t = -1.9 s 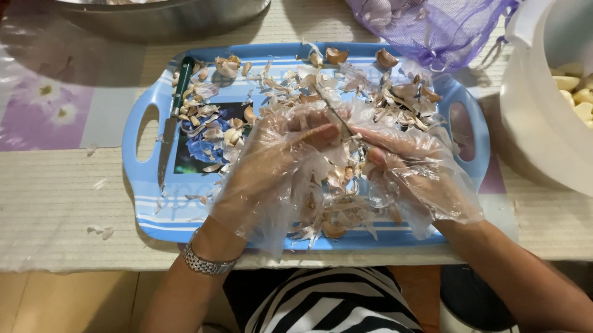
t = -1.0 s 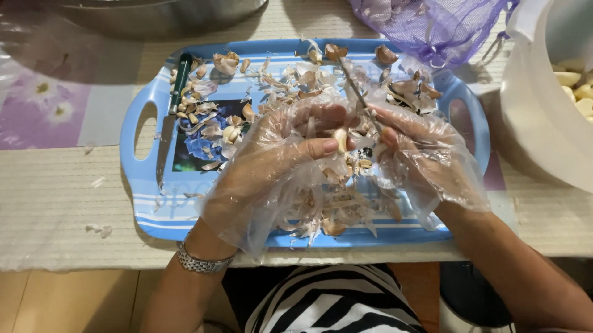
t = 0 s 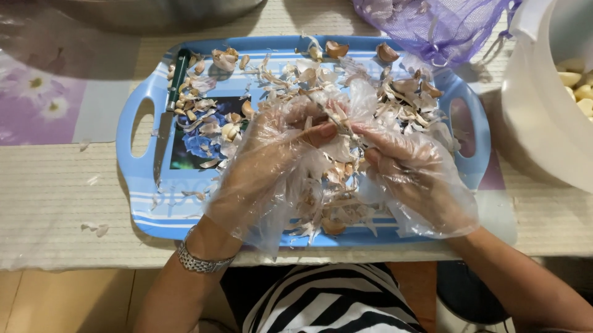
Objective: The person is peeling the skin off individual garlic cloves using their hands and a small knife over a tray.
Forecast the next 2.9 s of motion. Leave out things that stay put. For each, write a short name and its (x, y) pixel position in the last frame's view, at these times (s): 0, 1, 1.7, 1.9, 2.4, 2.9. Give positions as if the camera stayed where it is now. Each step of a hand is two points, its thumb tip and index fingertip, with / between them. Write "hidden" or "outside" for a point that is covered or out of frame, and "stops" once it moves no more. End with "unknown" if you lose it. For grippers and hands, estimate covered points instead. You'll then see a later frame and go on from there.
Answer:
small paring knife: (355, 138) (369, 129) (354, 121) (369, 130) (370, 129) (392, 118)
garlic clove: (337, 120) (341, 134) (343, 136) (350, 136) (348, 134) (333, 121)
left hand: (310, 121)/(330, 116) (335, 144)/(345, 121) (337, 148)/(340, 126) (342, 148)/(347, 122) (342, 143)/(352, 118) (332, 118)/(339, 109)
right hand: (412, 136)/(362, 132) (385, 137)/(370, 121) (432, 120)/(379, 134) (381, 140)/(369, 133) (384, 139)/(373, 127) (396, 129)/(392, 124)

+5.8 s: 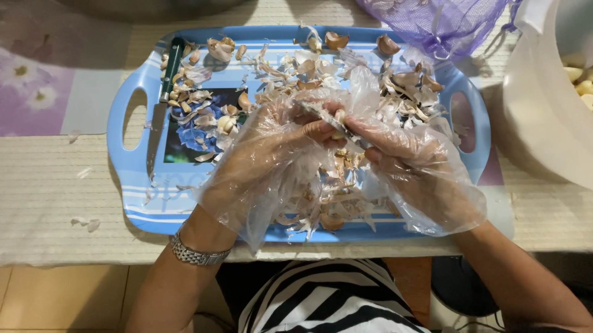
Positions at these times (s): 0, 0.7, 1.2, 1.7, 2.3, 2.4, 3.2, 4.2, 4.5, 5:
small paring knife: (356, 139) (374, 96) (370, 107) (360, 138) (358, 115) (371, 117) (364, 131) (365, 130) (355, 131) (375, 123)
garlic clove: (339, 120) (349, 137) (337, 117) (343, 115) (348, 131) (348, 131) (349, 133) (345, 127) (349, 131) (344, 122)
left hand: (272, 102)/(335, 119) (342, 140)/(356, 118) (308, 115)/(333, 103) (331, 123)/(329, 114) (292, 108)/(307, 111) (304, 116)/(333, 118) (321, 118)/(341, 122) (261, 98)/(328, 107) (267, 102)/(342, 123) (315, 122)/(333, 99)
right hand: (400, 150)/(356, 126) (411, 136)/(378, 108) (403, 135)/(370, 107) (382, 161)/(360, 121) (404, 145)/(366, 118) (396, 147)/(372, 115) (405, 145)/(368, 126) (384, 150)/(366, 120) (377, 153)/(359, 120) (386, 143)/(373, 116)

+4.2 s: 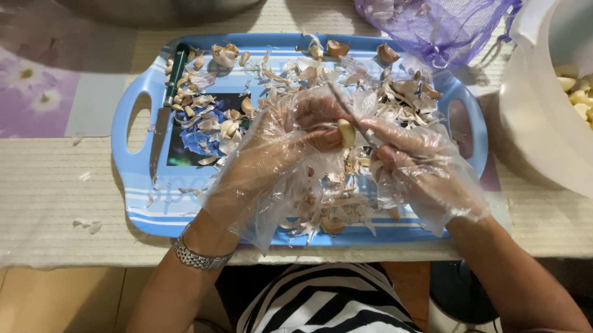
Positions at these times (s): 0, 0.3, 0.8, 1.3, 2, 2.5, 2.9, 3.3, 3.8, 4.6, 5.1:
small paring knife: (365, 137) (355, 137) (375, 130) (356, 153) (346, 143) (357, 145) (365, 145) (368, 143) (360, 139) (369, 139) (357, 140)
garlic clove: (346, 133) (349, 137) (345, 129) (343, 121) (344, 126) (342, 128) (345, 132) (344, 128) (349, 136) (345, 127) (350, 139)
left hand: (264, 104)/(329, 114) (270, 108)/(342, 129) (317, 128)/(335, 106) (298, 118)/(314, 99) (284, 122)/(321, 113) (335, 130)/(340, 127) (336, 129)/(342, 123) (333, 127)/(343, 117) (336, 130)/(341, 126) (261, 97)/(301, 84) (277, 115)/(355, 144)
right hand: (383, 156)/(366, 127) (377, 159)/(359, 127) (385, 150)/(374, 123) (383, 177)/(366, 135) (373, 169)/(357, 142) (383, 170)/(365, 141) (383, 165)/(369, 133) (393, 158)/(370, 123) (408, 158)/(366, 133) (395, 152)/(372, 134) (402, 148)/(375, 139)

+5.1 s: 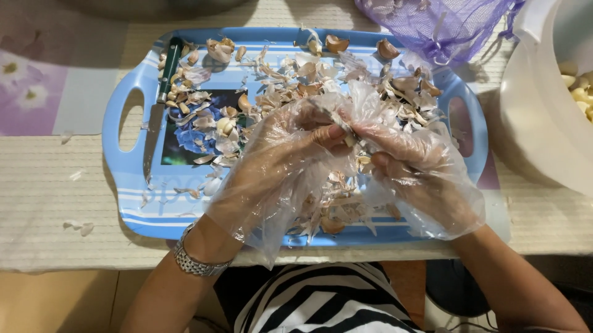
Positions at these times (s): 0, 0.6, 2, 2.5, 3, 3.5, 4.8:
small paring knife: (357, 140) (383, 138) (359, 135) (362, 134) (362, 137) (357, 143) (361, 139)
garlic clove: (349, 139) (343, 122) (335, 109) (331, 109) (341, 132) (338, 137) (346, 140)
left hand: (275, 114)/(355, 143) (334, 126)/(342, 104) (325, 122)/(329, 81) (331, 119)/(330, 81) (321, 130)/(334, 118) (331, 128)/(336, 126) (319, 126)/(331, 133)
right hand: (403, 148)/(375, 139) (403, 158)/(387, 121) (434, 123)/(365, 132) (400, 147)/(365, 129) (381, 164)/(363, 122) (396, 161)/(361, 133) (380, 164)/(365, 133)

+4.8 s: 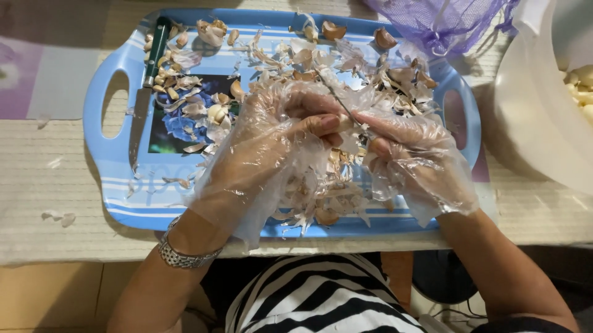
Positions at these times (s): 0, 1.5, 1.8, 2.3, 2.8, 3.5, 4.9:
small paring knife: (358, 124) (351, 140) (350, 135) (351, 139) (356, 125) (374, 140) (347, 135)
left hand: (316, 108)/(329, 116) (308, 146)/(310, 95) (310, 137)/(322, 112) (332, 116)/(332, 108) (334, 112)/(333, 114) (341, 137)/(346, 108) (298, 107)/(325, 102)
right hand: (377, 150)/(362, 118) (375, 166)/(371, 131) (394, 153)/(368, 133) (376, 169)/(368, 137) (395, 145)/(359, 125) (409, 134)/(364, 128) (382, 161)/(358, 131)

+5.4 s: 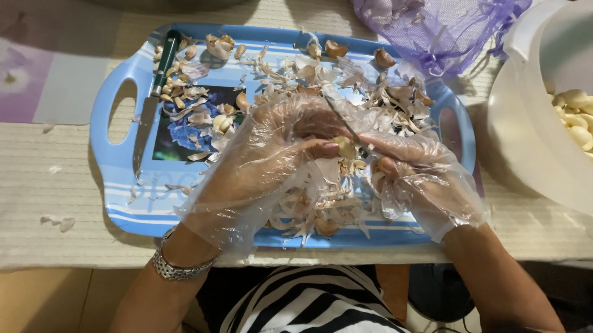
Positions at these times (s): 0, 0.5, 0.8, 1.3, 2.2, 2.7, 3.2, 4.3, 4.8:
small paring knife: (360, 143) (376, 145) (359, 148) (374, 141) (308, 181) (313, 209) (313, 215) (320, 205) (320, 202)
garlic clove: (345, 147) (346, 148) (343, 145) (348, 144) (274, 176) (266, 194) (272, 197) (277, 208) (270, 205)
left hand: (272, 97)/(331, 112) (342, 152)/(349, 119) (343, 148)/(345, 125) (344, 148)/(348, 123) (255, 183)/(266, 170) (256, 221)/(257, 177) (270, 227)/(252, 184) (279, 226)/(272, 192) (267, 232)/(264, 197)
right hand: (416, 140)/(371, 143) (411, 143)/(377, 132) (386, 177)/(363, 138) (392, 162)/(377, 135) (337, 189)/(300, 160) (336, 217)/(313, 181) (338, 227)/(311, 192) (346, 221)/(322, 197) (337, 202)/(312, 188)

